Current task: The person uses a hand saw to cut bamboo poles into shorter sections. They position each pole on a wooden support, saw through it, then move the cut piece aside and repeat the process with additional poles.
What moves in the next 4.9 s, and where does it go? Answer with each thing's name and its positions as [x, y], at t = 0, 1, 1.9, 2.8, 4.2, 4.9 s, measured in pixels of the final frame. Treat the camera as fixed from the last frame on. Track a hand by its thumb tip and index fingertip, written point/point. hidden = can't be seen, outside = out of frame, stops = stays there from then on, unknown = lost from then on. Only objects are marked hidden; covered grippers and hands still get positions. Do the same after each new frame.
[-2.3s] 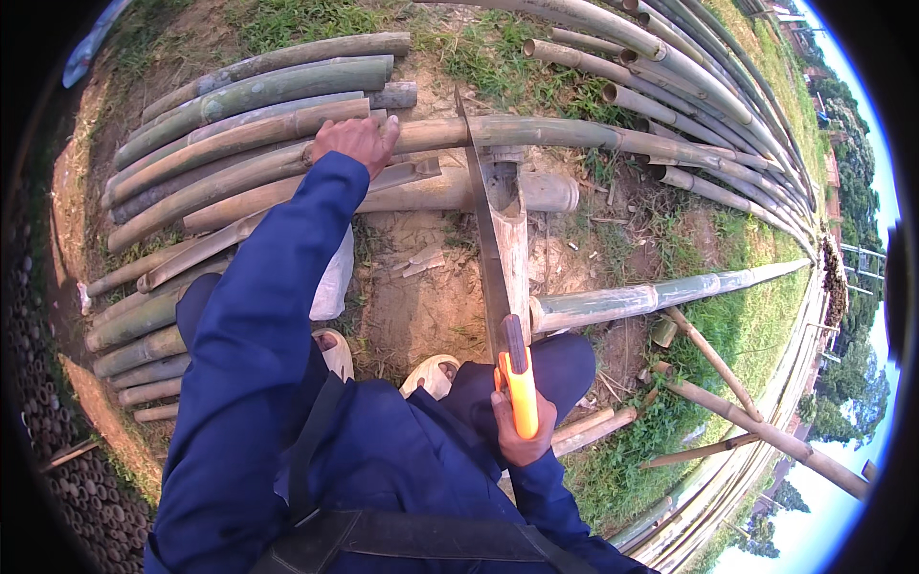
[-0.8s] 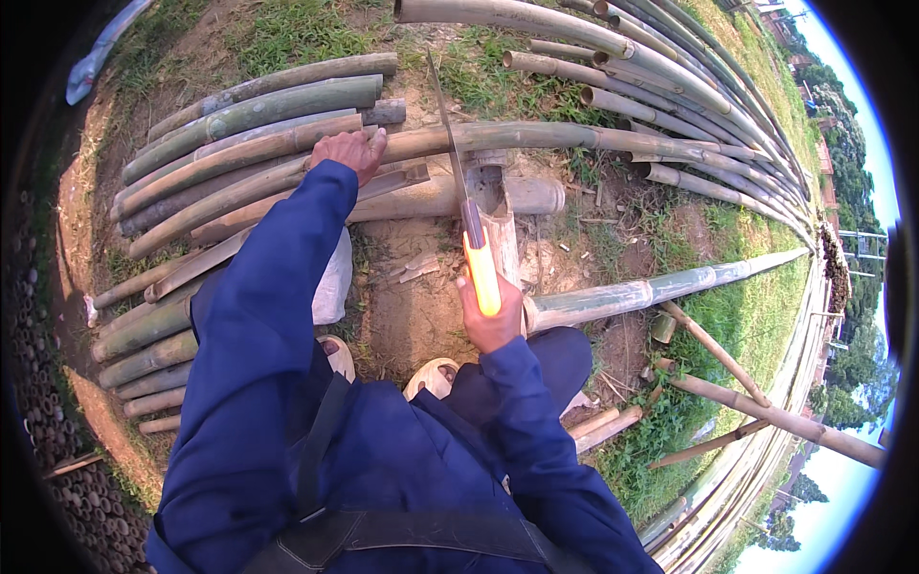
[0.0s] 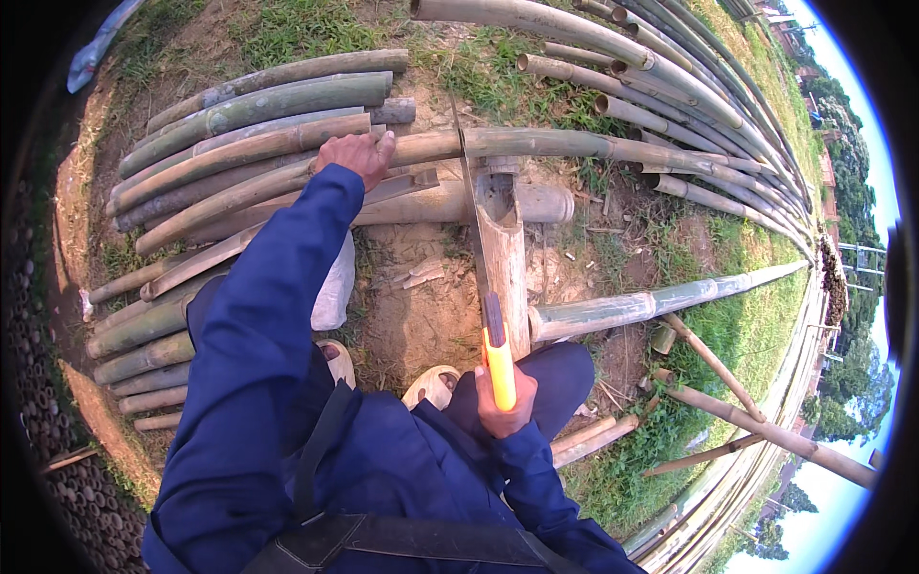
hand saw with orange handle: [484, 265] [489, 232] [490, 228] [479, 219] [655, 369] [693, 348]
long bamboo pole: [596, 145] [598, 148] [598, 148] [598, 148] [684, 171] [723, 188]
short tan bamboo section: [273, 184] [182, 212] [155, 258] [188, 393] hidden hidden
left hand: [390, 133]/[366, 149] [247, 178]/[242, 185] [186, 237]/[186, 243] [227, 378]/[222, 374] [532, 159]/[530, 127] [549, 174]/[534, 139]
right hand: [481, 364]/[485, 356] [504, 363]/[506, 341] [510, 358]/[510, 361] [511, 343]/[513, 351] [592, 457]/[607, 444] [621, 439]/[621, 440]

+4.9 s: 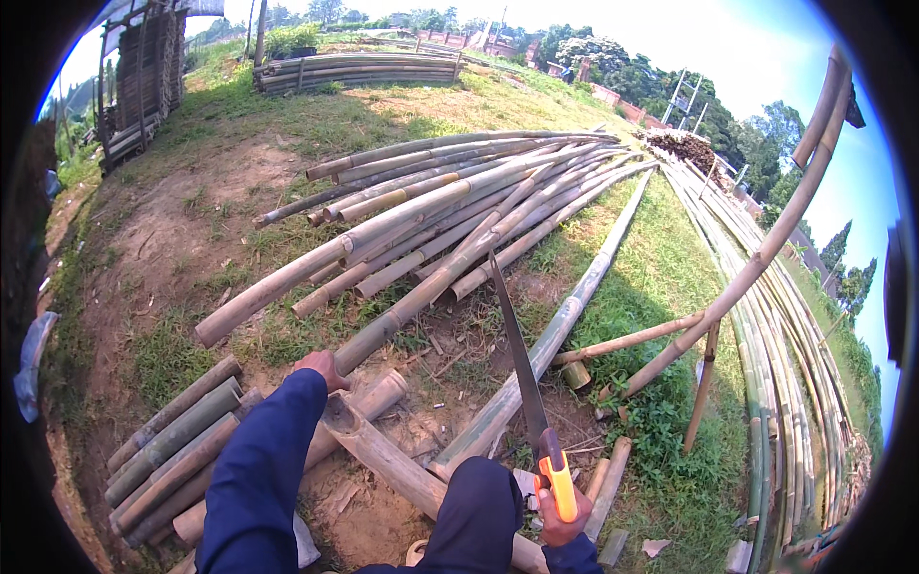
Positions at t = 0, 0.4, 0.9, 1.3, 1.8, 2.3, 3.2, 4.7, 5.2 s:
hand saw with orange handle: [528, 387] [576, 386] [590, 374] [628, 408] [629, 402] [636, 413] [626, 393] [439, 411] [509, 396]
long bamboo pole: [445, 276] [476, 294] [448, 295] [460, 266] [463, 294] [436, 264] [429, 283] [376, 393] [431, 348]
left hand: [348, 385]/[327, 370] [388, 424]/[365, 395] [356, 403]/[346, 375] [345, 367]/[335, 345] [385, 378]/[370, 365] [309, 341]/[306, 315] [219, 448]/[221, 403] [287, 526]/[259, 487] [334, 473]/[320, 454]
right hand: [545, 490]/[546, 491] [571, 474]/[571, 472] [588, 467]/[588, 475] [612, 483]/[612, 491] [615, 474]/[617, 474] [617, 483]/[616, 492] [613, 466]/[612, 475] [483, 487]/[486, 491] [527, 478]/[527, 491]

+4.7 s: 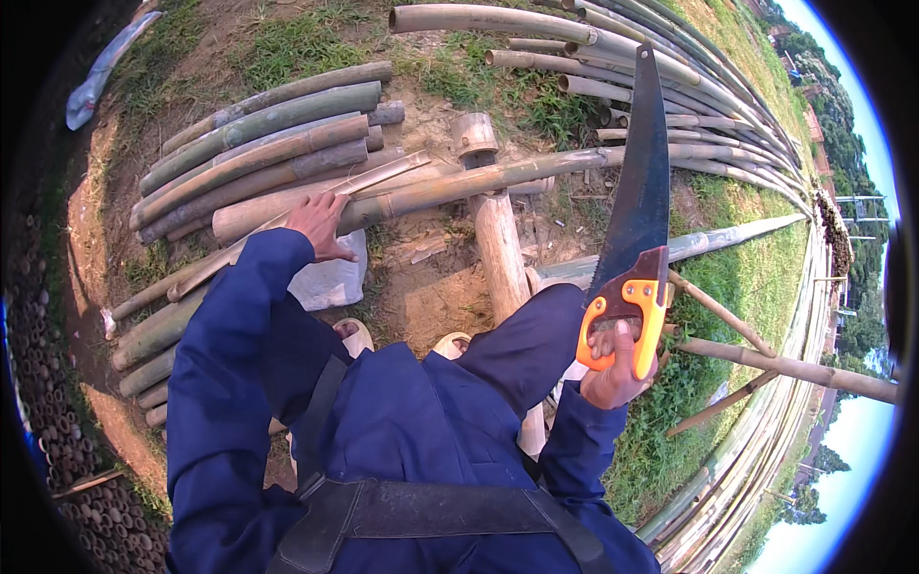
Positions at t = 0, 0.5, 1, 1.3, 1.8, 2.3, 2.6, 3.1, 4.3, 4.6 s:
hand saw with orange handle: [636, 230] [694, 266] [660, 238] [615, 219] [585, 173] [576, 166] [586, 172] [610, 188] [583, 224] [607, 231]
long bamboo pole: [538, 168] [594, 165] [550, 127] [457, 132] stops
split bamboo measuring stick: [276, 225] [276, 225] [276, 225] [276, 225] [277, 225] [274, 238] [262, 233] [288, 162] [312, 163] [318, 156]
left hand: [350, 254]/[344, 199] [431, 219]/[425, 193] [324, 192]/[319, 165] [248, 160]/[231, 132] [302, 224]/[295, 204] [305, 222]/[310, 208] [277, 225]/[276, 205] [344, 160]/[316, 140] [366, 169]/[338, 144] [415, 158]/[404, 122]
right hand: [621, 326]/[621, 330] [656, 345]/[649, 357] [636, 333]/[636, 340] [613, 328]/[614, 331] [610, 307]/[605, 324] [613, 290]/[610, 316] [613, 292]/[611, 307] [624, 300]/[620, 315] [589, 320]/[592, 332] [610, 331]/[611, 336]

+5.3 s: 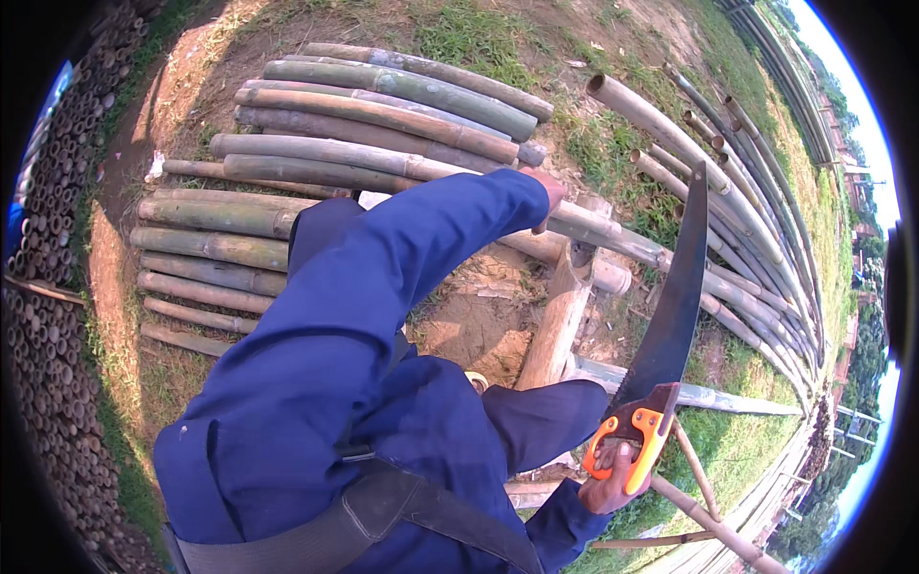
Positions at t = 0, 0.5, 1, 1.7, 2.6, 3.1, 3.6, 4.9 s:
hand saw with orange handle: [668, 337] [604, 313] [584, 280] [593, 242] [580, 272] [580, 277] [575, 310] [594, 222]
split bamboo measuring stick: [424, 168] [449, 166] [444, 166] [446, 166] [444, 166] [445, 167] [445, 166] [457, 195]
left hand: [529, 226]/[534, 206] [485, 204]/[487, 173] [507, 216]/[502, 168] [512, 215]/[497, 178] [510, 215]/[495, 176] [511, 214]/[499, 175] [509, 213]/[497, 175] [493, 244]/[500, 219]
right hand: [622, 445]/[624, 445] [579, 403]/[587, 387] [564, 355]/[569, 346] [567, 322]/[569, 324] [560, 351]/[563, 348] [557, 356]/[566, 346] [553, 388]/[559, 378] [574, 282]/[574, 292]

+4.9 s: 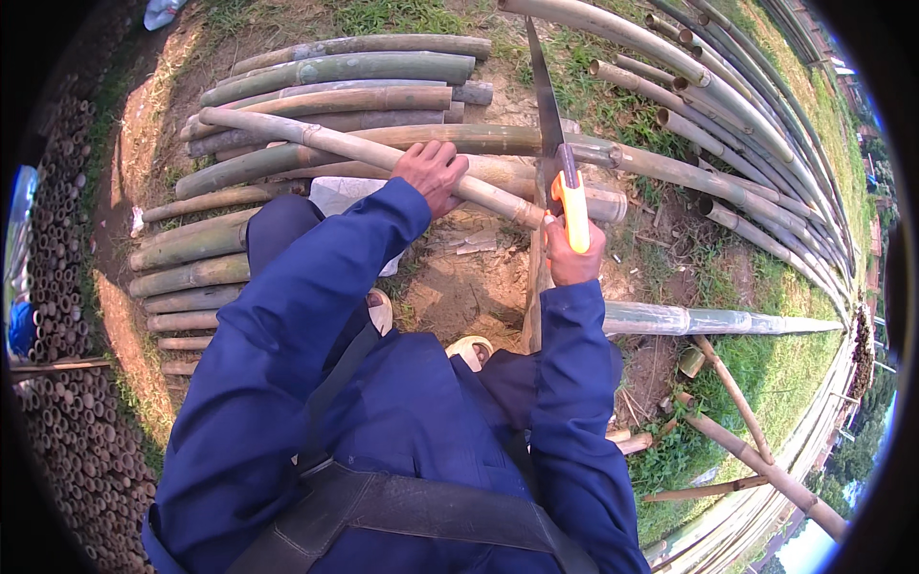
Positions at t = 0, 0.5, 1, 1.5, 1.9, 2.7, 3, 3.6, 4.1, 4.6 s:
hand saw with orange handle: [553, 143] [553, 137] [551, 144] [553, 230] [551, 261] [556, 160] [556, 263] [555, 272] [556, 252] [550, 204]
split bamboo measuring stick: [376, 154] [321, 209] [369, 227] stops
left hand: [453, 196]/[452, 168] [420, 230]/[422, 207] [416, 159]/[407, 126] [415, 158]/[409, 125] [410, 158]/[404, 123] [419, 148]/[412, 118] [413, 157]/[407, 124] [411, 152]/[405, 117] stops
right hand: [548, 216]/[550, 227] [546, 217]/[550, 224] [543, 224]/[546, 222] [541, 332]/[547, 319] [541, 358]/[547, 344] [546, 252]/[549, 260] [548, 363]/[554, 348] [549, 373]/[553, 365] [549, 347]/[554, 333] [544, 299]/[549, 295]

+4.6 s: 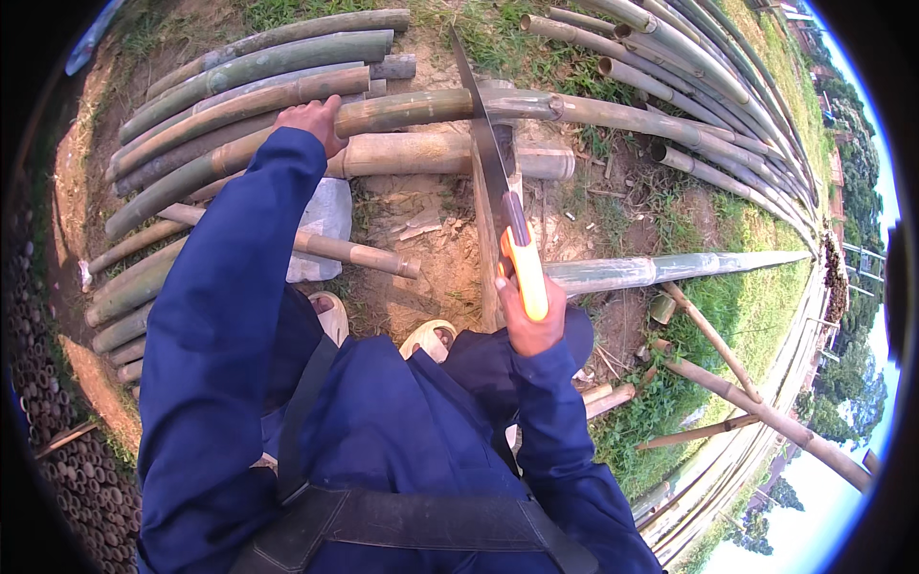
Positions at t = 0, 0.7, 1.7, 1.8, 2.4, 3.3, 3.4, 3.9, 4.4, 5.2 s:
hand saw with orange handle: [495, 179] [510, 244] [490, 149] [509, 250] [501, 232] [493, 124] [491, 112] [490, 124] [490, 158] [472, 153]
long bamboo pole: [557, 108] [555, 109] [564, 108] [558, 109] [564, 110] [574, 114] [573, 116] [574, 114] [568, 111] [617, 115]
left hand: [344, 136]/[330, 107] [342, 142]/[329, 112] [346, 138]/[333, 108] [346, 142]/[334, 112] [358, 128]/[328, 114] [359, 105]/[335, 114] [363, 106]/[340, 113] [362, 108]/[340, 116] [360, 111]/[338, 121] [335, 108]/[313, 120]
right hand: [501, 283]/[506, 277] [516, 352]/[521, 332] [492, 244]/[496, 242] [512, 353]/[516, 335] [501, 326]/[506, 311] [492, 211]/[496, 216] [488, 194]/[492, 197] [494, 220]/[498, 221] [500, 262]/[503, 254] [487, 235]/[489, 240]

